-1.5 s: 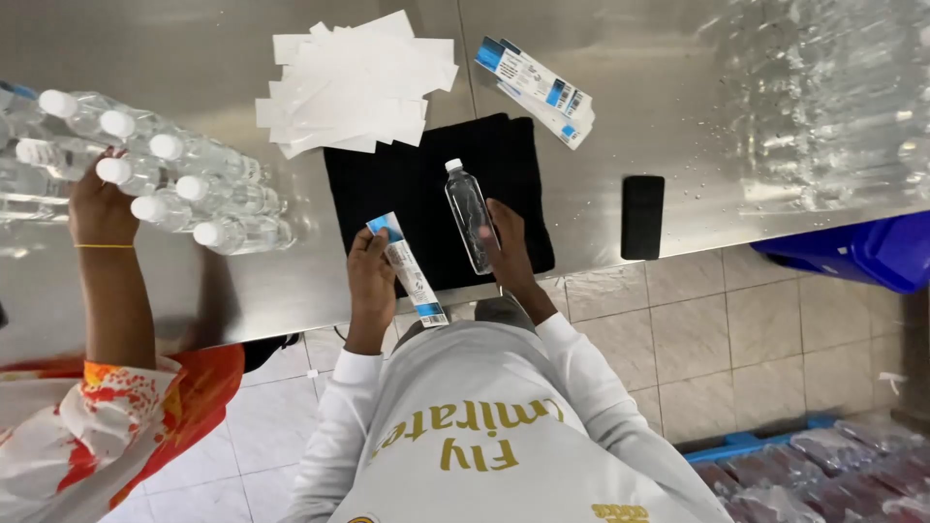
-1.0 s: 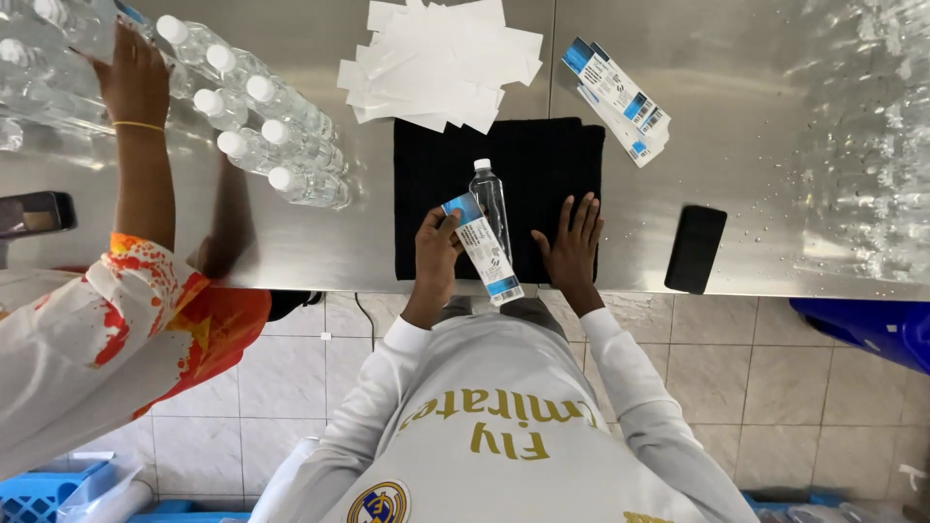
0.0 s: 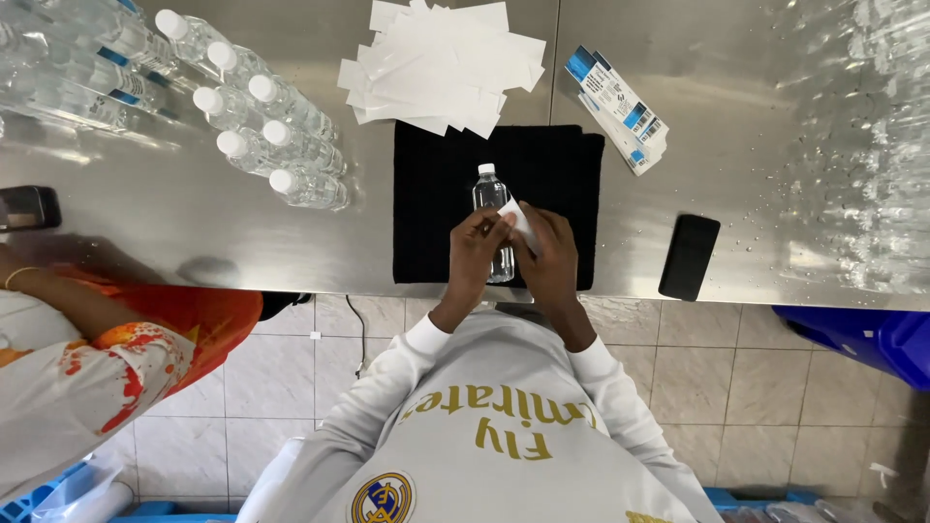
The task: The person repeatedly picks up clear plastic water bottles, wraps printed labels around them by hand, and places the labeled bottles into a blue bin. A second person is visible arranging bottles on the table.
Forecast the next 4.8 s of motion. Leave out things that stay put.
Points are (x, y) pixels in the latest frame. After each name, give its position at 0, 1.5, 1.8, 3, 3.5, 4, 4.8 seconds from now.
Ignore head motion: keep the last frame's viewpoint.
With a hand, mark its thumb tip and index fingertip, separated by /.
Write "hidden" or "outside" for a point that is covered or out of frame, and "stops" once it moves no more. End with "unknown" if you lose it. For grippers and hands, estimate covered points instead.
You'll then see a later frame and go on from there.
blue and white printed label: (517, 225) (528, 225) (530, 244) (616, 159) (520, 185) (486, 221) (497, 257)
left hand: (511, 216)/(513, 213) (487, 221)/(497, 204) (520, 224)/(538, 193) (390, 77)/(405, 66) (497, 234)/(490, 204) (469, 247)/(466, 230) (479, 259)/(470, 261)
right hand: (512, 231)/(523, 204) (562, 213)/(555, 207) (532, 228)/(523, 219) (673, 184)/(672, 174) (508, 217)/(512, 188) (472, 286)/(468, 238) (516, 260)/(522, 259)

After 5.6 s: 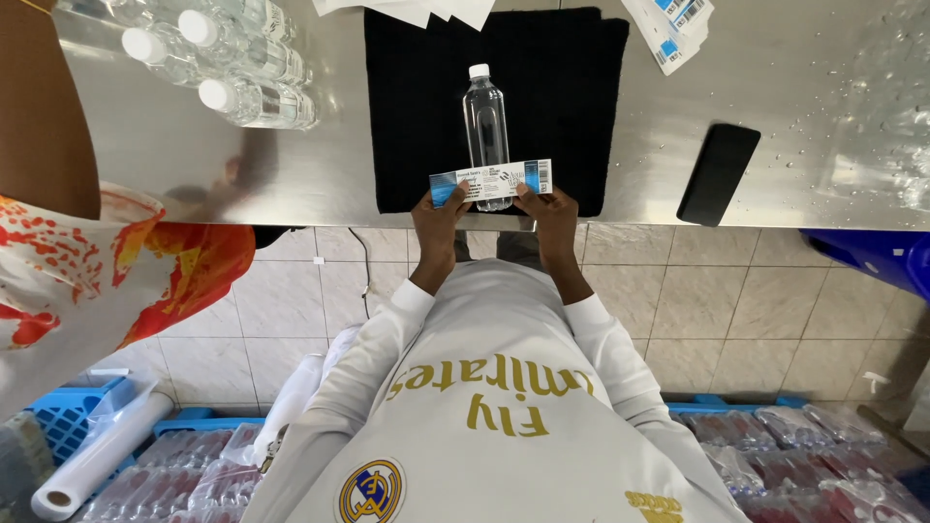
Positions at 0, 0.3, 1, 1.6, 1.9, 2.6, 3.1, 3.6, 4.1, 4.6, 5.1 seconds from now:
clear water bottle with white cap: (487, 138) (487, 138) (477, 128) (465, 156) (480, 164) (475, 194) (313, 24) (253, 36) (242, 61) stops
blue and white printed label: (491, 182) (491, 182) (503, 172) (501, 198) (509, 202) (453, 199) (322, 46) hidden hidden hidden hidden
left hand: (468, 184)/(462, 185) (470, 183)/(463, 184) (459, 178)/(448, 174) (491, 139)/(458, 121) (513, 146)/(470, 109) (478, 211)/(455, 165) (339, 104)/(225, 111) (311, 114)/(199, 99) (275, 146)/(209, 142) (456, 142)/(427, 131) outside
right hand: (516, 183)/(522, 180) (513, 183)/(520, 181) (504, 194)/(542, 165) (489, 198)/(513, 148) (492, 207)/(515, 152) (445, 228)/(465, 146) (323, 57)/outside (278, 87)/outside (303, 103)/(283, 19) outside outside

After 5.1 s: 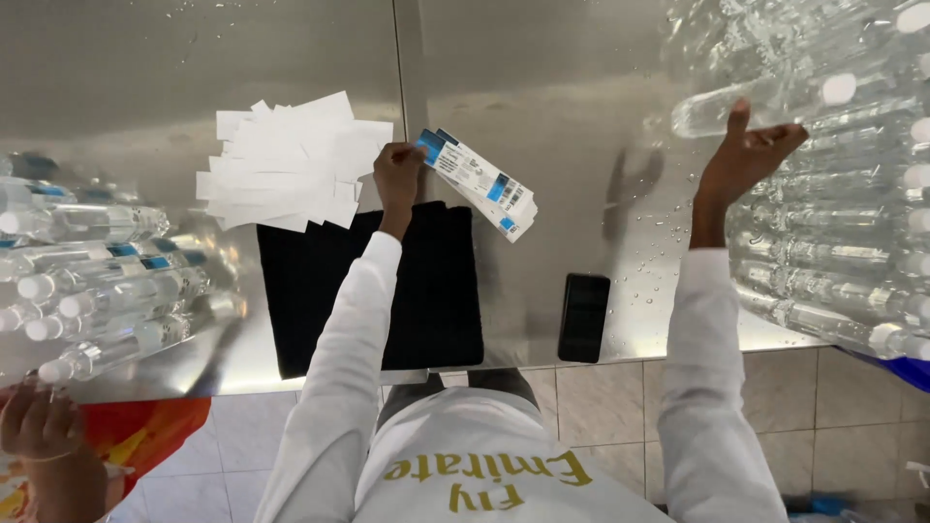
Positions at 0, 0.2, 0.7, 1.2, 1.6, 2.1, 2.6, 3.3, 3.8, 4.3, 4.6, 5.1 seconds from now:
clear water bottle with white cap: (759, 106) (618, 232) (453, 309) (400, 298) (298, 309) (356, 314) stops
blue and white printed label: (471, 170) (451, 160) (468, 168) (310, 222) (253, 311) (306, 328) (338, 361) (368, 370) (283, 336) (325, 345) (341, 361) (410, 284)
left hand: (424, 150)/(416, 148) (401, 147)/(404, 151) (419, 145)/(421, 139) (254, 232)/(264, 222) (203, 320)/(216, 317) (255, 324)/(260, 311) (302, 338)/(305, 308) (350, 343)/(356, 332) (260, 304)/(283, 287) (263, 368)/(314, 331) (310, 332)/(345, 351) (223, 199)/(210, 204)
right hand: (748, 102)/(767, 131) (594, 225)/(628, 217) (438, 302)/(471, 300) (424, 286)/(440, 281) (276, 297)/(318, 279) (417, 296)/(424, 278) (336, 355)/(349, 319) (361, 338)/(365, 332) (355, 405)/(357, 392) (352, 335)/(361, 325) (333, 345)/(340, 330) (439, 297)/(446, 284)

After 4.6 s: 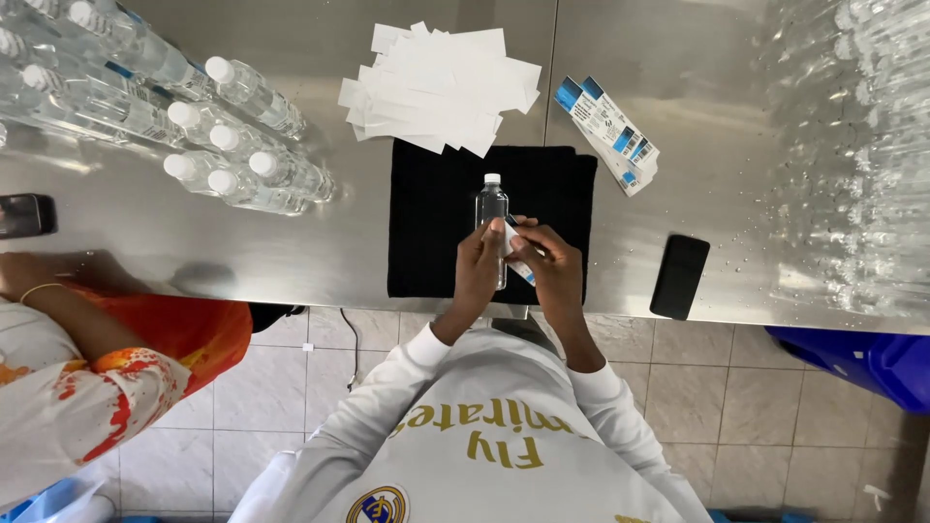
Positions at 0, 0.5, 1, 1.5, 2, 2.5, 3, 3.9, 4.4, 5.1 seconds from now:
clear water bottle with white cap: (491, 228) (491, 228) (491, 228) (491, 228) (491, 228) (491, 228) (492, 227) (462, 246) (459, 235) (502, 233)
blue and white printed label: (519, 254) (574, 199) (482, 205) (493, 255) (490, 266) (489, 267) (486, 261) (488, 273) (483, 271) (487, 261)
white backing paper strip: hidden (395, 115) (414, 138) stops
left hand: (499, 219)/(518, 247) (382, 99)/(348, 110) (459, 253)/(455, 210) (473, 259)/(471, 261) (474, 269)/(472, 273) (475, 270)/(471, 274) (472, 266)/(468, 269) (492, 236)/(462, 222) (489, 236)/(468, 201) (506, 291)/(487, 236)
right hand: (512, 238)/(511, 229) (616, 208)/(615, 201) (481, 259)/(475, 247) (512, 255)/(518, 254) (502, 263)/(509, 268) (500, 265)/(508, 265) (495, 264)/(525, 256) (463, 287)/(485, 242) (458, 274)/(486, 219) (486, 251)/(513, 211)

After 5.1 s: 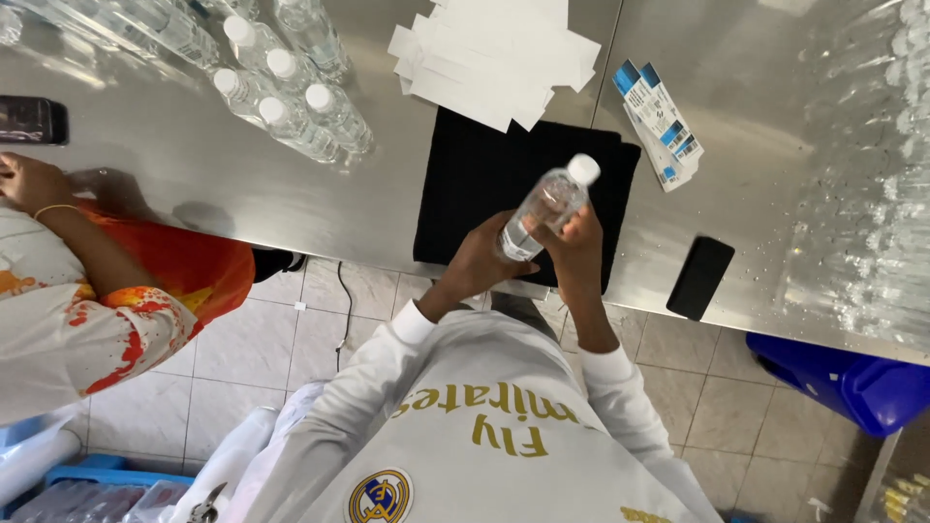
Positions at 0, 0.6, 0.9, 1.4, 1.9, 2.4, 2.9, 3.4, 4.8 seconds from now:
clear water bottle with white cap: (546, 211) (394, 198) (324, 176) (333, 159) stops
clear water bottle with white cap: hidden hidden hidden hidden hidden (780, 206) (534, 208) (495, 207) (555, 205)
blue and white printed label: (522, 238) (390, 211) (375, 196) (346, 166) stops
blue and white printed label: hidden (650, 118) (650, 118) (650, 118) (650, 118) (631, 97) (533, 142) (503, 188) (558, 240)
left hand: (538, 271)/(525, 213) (399, 247)/(367, 223) (370, 200)/(315, 182) (370, 180)/(320, 185) (563, 170)/(553, 157) (599, 77)/(586, 76) (475, 131)/(472, 131) (446, 175)/(443, 171) (540, 219)/(541, 211)
right hand: (529, 227)/(560, 190) (376, 219)/(401, 176) (311, 206)/(324, 144) (751, 143)/(769, 132) outside (794, 181)/(840, 172) (572, 187)/(580, 192) (472, 186)/(490, 158) (577, 221)/(570, 225)

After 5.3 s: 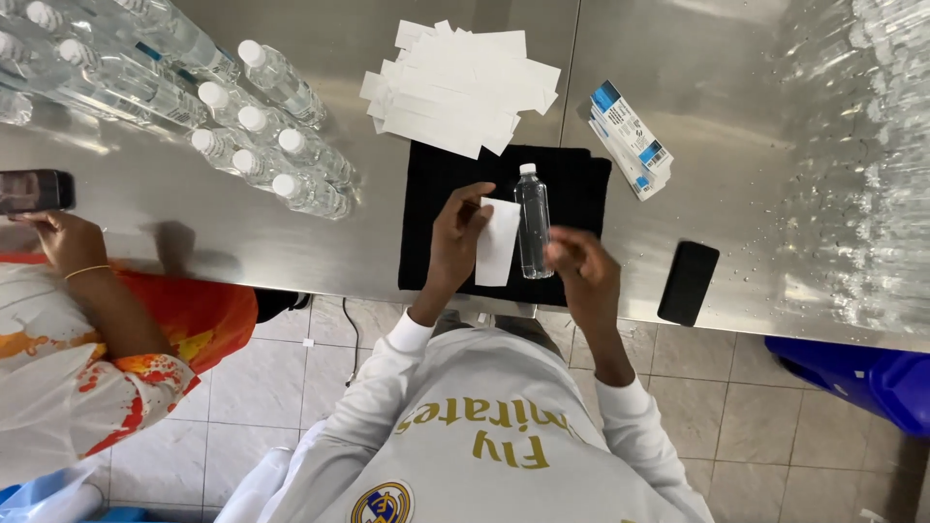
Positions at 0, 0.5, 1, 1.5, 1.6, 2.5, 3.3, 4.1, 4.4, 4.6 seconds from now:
blue and white printed label: (497, 241) (523, 240) (526, 194) (565, 180) (530, 215) (555, 247) (537, 254) (534, 255) (535, 250) (532, 258)
white backing paper strip: hidden hidden (470, 142) outside outside outside hidden hidden hidden hidden
left hand: (488, 206)/(488, 188) (518, 248)/(520, 212) (445, 146)/(468, 146) (511, 181)/(530, 195) (518, 195)/(532, 203) (547, 242)/(516, 194) (514, 263)/(507, 259) (518, 259)/(510, 258) (519, 256)/(514, 257) (482, 246)/(477, 247)
right hand: (552, 249)/(552, 231) (530, 230)/(529, 226) (595, 219)/(592, 208) (571, 240)/(561, 231) (557, 263)/(542, 257) (560, 241)/(561, 239) (557, 251)/(560, 258) (549, 249)/(554, 250) (532, 259)/(565, 242) (531, 268)/(563, 243)

